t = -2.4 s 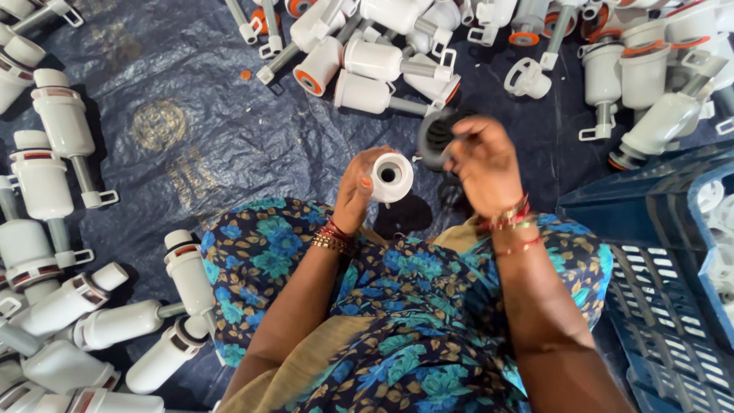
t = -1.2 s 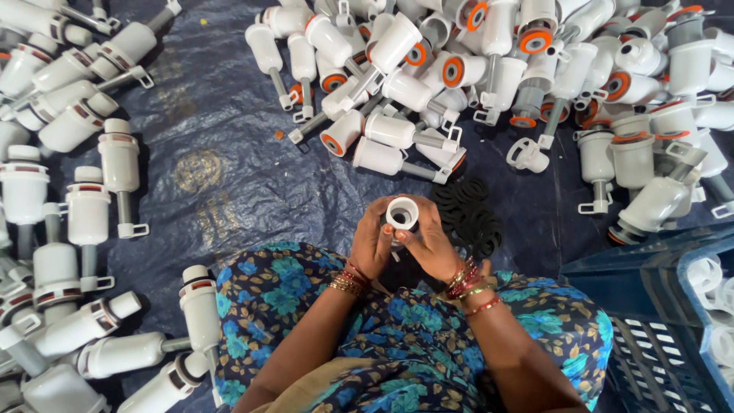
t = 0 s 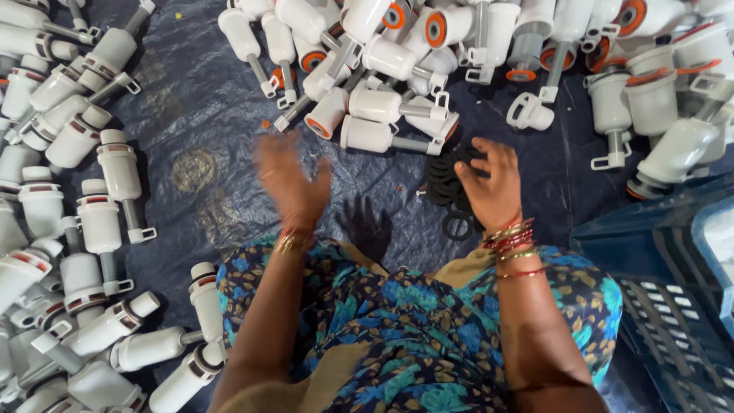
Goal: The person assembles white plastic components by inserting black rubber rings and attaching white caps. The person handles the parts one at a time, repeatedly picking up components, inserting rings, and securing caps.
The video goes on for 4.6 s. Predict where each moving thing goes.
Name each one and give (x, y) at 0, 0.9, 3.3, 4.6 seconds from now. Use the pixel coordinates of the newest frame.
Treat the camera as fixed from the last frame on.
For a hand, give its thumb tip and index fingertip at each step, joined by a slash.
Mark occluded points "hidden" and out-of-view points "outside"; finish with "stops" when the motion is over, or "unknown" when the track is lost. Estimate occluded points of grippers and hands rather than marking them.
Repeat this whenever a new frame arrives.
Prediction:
white valve body with orange seal: (369, 135) (374, 166) (375, 191) (379, 174)
white slotted cap: hidden hidden (421, 211) (384, 226)
left hand: (324, 165)/(293, 139) (387, 191)/(360, 155) (346, 212)/(366, 196) (371, 215)/(374, 202)
right hand: (459, 166)/(475, 140) (416, 186)/(439, 149) (450, 210)/(428, 187) (397, 220)/(395, 202)

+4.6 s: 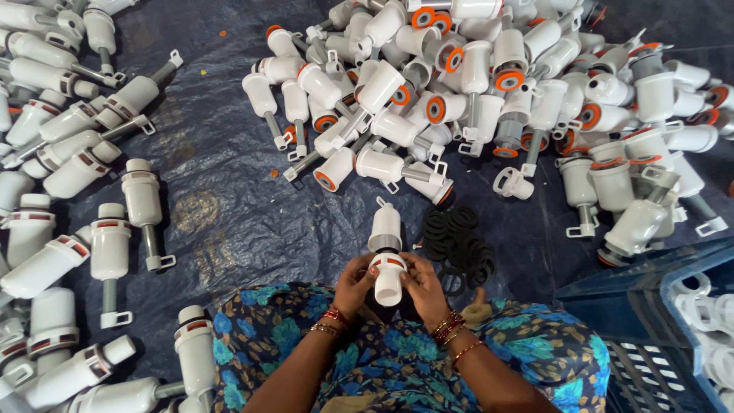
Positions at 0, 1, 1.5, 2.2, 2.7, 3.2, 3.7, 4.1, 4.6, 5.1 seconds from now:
white valve body with orange seal: (385, 229) (387, 230) (387, 241) (379, 262) (371, 267) (372, 265) (383, 242) stops
white slotted cap: (388, 279) (385, 287) (385, 299) (371, 326) (369, 332) (370, 326) (389, 286) (394, 297) stops
left hand: (375, 268)/(377, 256) (386, 277)/(383, 260) (388, 288)/(385, 273) (369, 317)/(372, 296) (364, 323)/(368, 303) (369, 313)/(365, 301) (374, 280)/(377, 269) (385, 293)/(388, 278) (395, 304)/(392, 282) (385, 297)/(386, 282)
right hand: (401, 272)/(398, 256) (386, 279)/(394, 263) (387, 287)/(391, 275) (374, 321)/(381, 302) (372, 322)/(376, 305) (377, 316)/(379, 302) (403, 282)/(407, 271) (403, 288)/(407, 271) (401, 299)/(399, 279) (400, 294)/(402, 280)

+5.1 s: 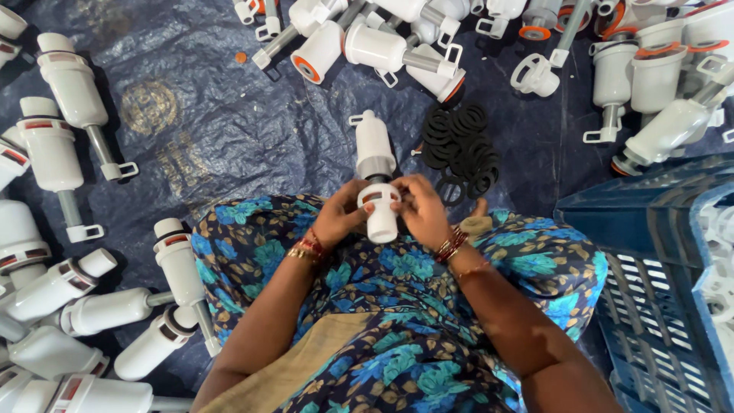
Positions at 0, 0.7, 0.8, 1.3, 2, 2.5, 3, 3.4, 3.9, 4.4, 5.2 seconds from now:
white valve body with orange seal: (373, 146) (363, 176) (363, 175) (361, 177) (352, 174) (354, 173) (356, 180) (354, 177) (355, 182) (349, 187) (356, 173)
white slotted cap: (381, 212) (360, 251) (360, 251) (355, 247) (353, 243) (352, 239) (359, 251) (347, 247) (357, 253) (350, 258) (349, 239)
left hand: (373, 206)/(374, 189) (348, 242)/(356, 220) (350, 241)/(356, 221) (348, 239)/(344, 219) (345, 236)/(343, 216) (348, 233)/(341, 214) (354, 240)/(353, 223) (348, 238)/(343, 218) (354, 243)/(353, 223) (343, 252)/(349, 231) (345, 228)/(339, 208)
right hand: (390, 204)/(393, 187) (361, 240)/(367, 222) (361, 240)/(366, 223) (363, 238)/(364, 221) (360, 238)/(363, 213) (362, 235)/(363, 217) (360, 242)/(363, 221) (356, 241)/(359, 221) (362, 247)/(361, 228) (354, 255)/(357, 231) (359, 233)/(361, 216)

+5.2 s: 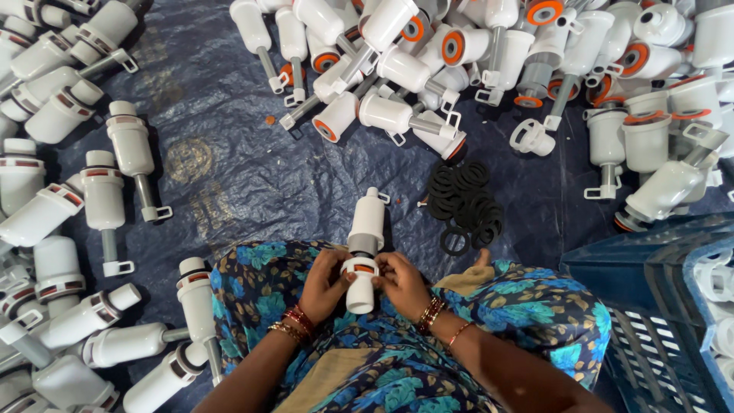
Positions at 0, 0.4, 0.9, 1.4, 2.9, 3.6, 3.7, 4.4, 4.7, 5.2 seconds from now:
white valve body with orange seal: (367, 223) (367, 203) (385, 244) (373, 218) (395, 225) (398, 230) (393, 241) (390, 235) stops
white slotted cap: (360, 285) (361, 252) (309, 228) (320, 196) (363, 207) (360, 215) (361, 220) (366, 213) stops
left hand: (356, 273)/(351, 254) (373, 277)/(354, 228) (263, 212)/(322, 197) (312, 193)/(329, 187) (377, 215)/(370, 186) (369, 207)/(358, 195) (373, 211)/(365, 198) (378, 211)/(367, 193) (373, 205)/(360, 189) (381, 214)/(372, 197)
right hand: (370, 278)/(372, 262) (374, 255)/(377, 236) (395, 269)/(387, 200) (375, 239)/(378, 200) (375, 243)/(394, 199) (372, 254)/(389, 202) (372, 267)/(382, 212) (368, 266)/(372, 214) (362, 253)/(374, 215) (369, 261)/(371, 209)

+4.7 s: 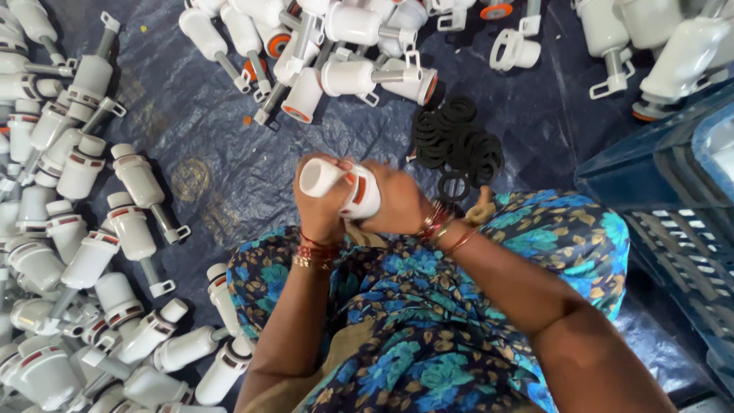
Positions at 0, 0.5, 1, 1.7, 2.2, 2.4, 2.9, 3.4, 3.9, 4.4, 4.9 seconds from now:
white valve body with orange seal: (369, 195) (370, 196) (363, 184) (360, 193) (364, 201) (360, 190) (368, 218) (364, 200) (365, 198) (370, 221) (368, 201)
white slotted cap: (334, 184) (340, 180) (322, 177) (323, 178) (326, 186) (321, 183) (332, 208) (325, 194) (323, 193) (324, 215) (366, 198)
left hand: (340, 175)/(325, 161) (353, 181)/(342, 166) (327, 162)/(316, 155) (337, 169)/(322, 153) (336, 179)/(322, 162) (329, 167)/(318, 162) (351, 212)/(343, 193) (338, 188)/(324, 172) (340, 181)/(323, 168) (352, 221)/(334, 198) (388, 209)/(369, 185)
right hand: (356, 222)/(358, 182) (359, 229)/(350, 177) (354, 208)/(360, 158) (346, 219)/(348, 163) (347, 230)/(345, 177) (344, 216)/(358, 164) (354, 251)/(349, 183) (352, 231)/(349, 173) (345, 220)/(358, 168) (353, 252)/(350, 194) (427, 151)/(423, 134)

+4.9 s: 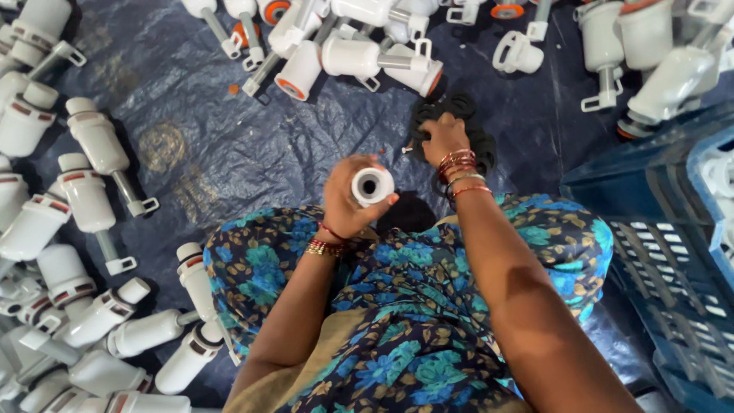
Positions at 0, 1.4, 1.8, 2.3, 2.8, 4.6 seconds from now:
white valve body with orange seal: (374, 189) (356, 187) (353, 185) (348, 175) (338, 191) hidden
white slotted cap: (372, 186) (355, 182) (353, 176) (351, 163) (336, 176) hidden
black rubber ring: hidden (446, 122) (352, 174) (352, 171) (338, 189) hidden
white valve body with orange seal: (351, 59) (351, 59) (351, 59) (351, 59) (351, 59) (347, 143)
left hand: (393, 199)/(377, 172) (377, 191)/(354, 161) (348, 197)/(351, 157) (346, 181)/(339, 149) (358, 195)/(322, 152) (335, 158)/(335, 160)
right hand: (424, 146)/(422, 129) (450, 118)/(461, 108) (364, 161)/(354, 148) (351, 178)/(346, 141) (359, 180)/(340, 152) (477, 153)/(486, 121)

